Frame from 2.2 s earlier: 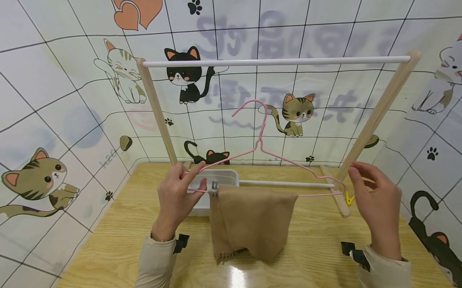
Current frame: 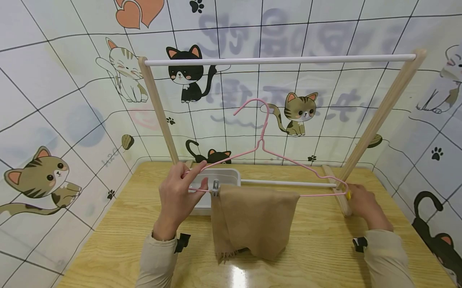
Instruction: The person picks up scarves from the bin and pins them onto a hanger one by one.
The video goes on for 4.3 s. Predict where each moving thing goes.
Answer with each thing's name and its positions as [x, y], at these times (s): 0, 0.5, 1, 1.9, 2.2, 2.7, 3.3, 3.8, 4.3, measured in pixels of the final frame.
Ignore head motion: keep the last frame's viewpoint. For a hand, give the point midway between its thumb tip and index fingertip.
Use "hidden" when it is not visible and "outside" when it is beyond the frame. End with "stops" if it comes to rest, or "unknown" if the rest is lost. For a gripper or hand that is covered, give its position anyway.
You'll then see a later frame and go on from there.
yellow clothespin: [349, 195] [349, 197] [350, 196] [353, 198] [357, 195] [361, 191] [368, 182] [373, 175] [378, 171]
right hand: [354, 191] [349, 197] [351, 200] [357, 198] [363, 192] [363, 191] [369, 182] [374, 174] [379, 171]

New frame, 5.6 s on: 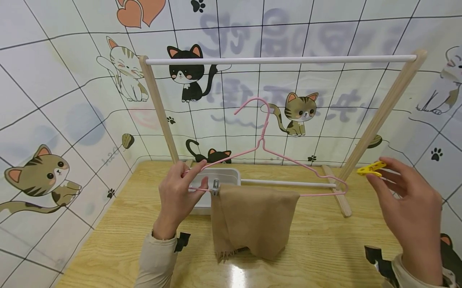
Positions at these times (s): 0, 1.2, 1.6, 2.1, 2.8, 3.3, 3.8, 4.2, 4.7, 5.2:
yellow clothespin: [370, 170] [333, 180] [321, 184] [307, 187] [298, 192] [297, 193] [295, 196] [295, 196] [297, 191] [298, 192]
right hand: [378, 165] [342, 183] [328, 188] [315, 189] [306, 193] [304, 195] [302, 195] [301, 195] [303, 189] [311, 190]

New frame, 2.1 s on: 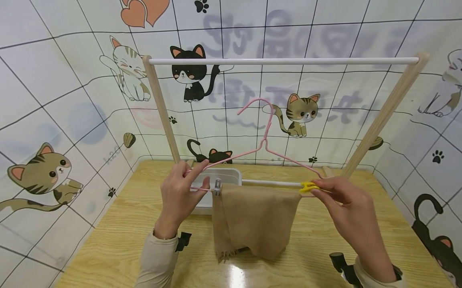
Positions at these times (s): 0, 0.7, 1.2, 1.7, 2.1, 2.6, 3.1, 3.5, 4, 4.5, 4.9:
yellow clothespin: [309, 187] [300, 193] [298, 194] [297, 196] [297, 196] [299, 191] [300, 192] [300, 191] [300, 192] [302, 194] [303, 195]
right hand: [317, 190] [308, 193] [306, 195] [304, 196] [303, 196] [305, 190] [313, 191] [325, 186] [321, 187] [318, 187] [316, 185]

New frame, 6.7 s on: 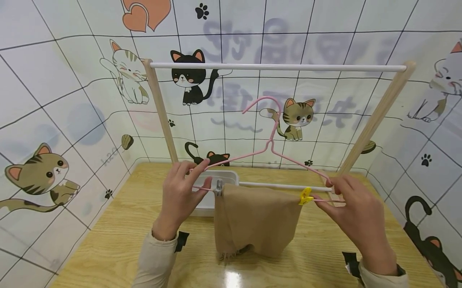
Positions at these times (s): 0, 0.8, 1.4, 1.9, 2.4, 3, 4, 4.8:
pink wire hanger: [271, 150] [281, 142] [286, 140] [288, 139] [290, 135] [295, 126] [302, 109] [296, 100]
tan fringed scarf: [258, 221] [265, 215] [270, 213] [272, 211] [272, 208] [276, 202] [280, 185] [275, 175]
yellow clothespin: [306, 196] [316, 190] [322, 189] [323, 187] [324, 183] [327, 176] [330, 159] [323, 148]
gray clothespin: [219, 188] [230, 176] [236, 173] [238, 170] [240, 167] [243, 158] [250, 140] [247, 131]
left hand: [211, 168] [202, 165] [185, 148] [173, 135] [167, 129] [172, 130] stops
right hand: [326, 195] [336, 190] [341, 190] [343, 188] [344, 185] [343, 178] [347, 163] [339, 151]

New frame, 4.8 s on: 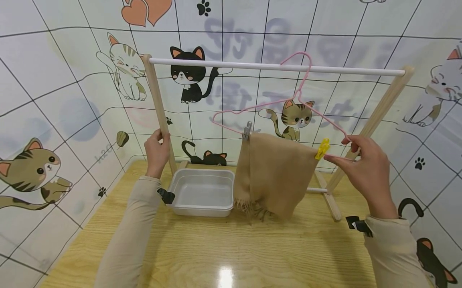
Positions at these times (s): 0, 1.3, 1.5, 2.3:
pink wire hanger: [297, 101] [291, 107] [290, 107] hidden

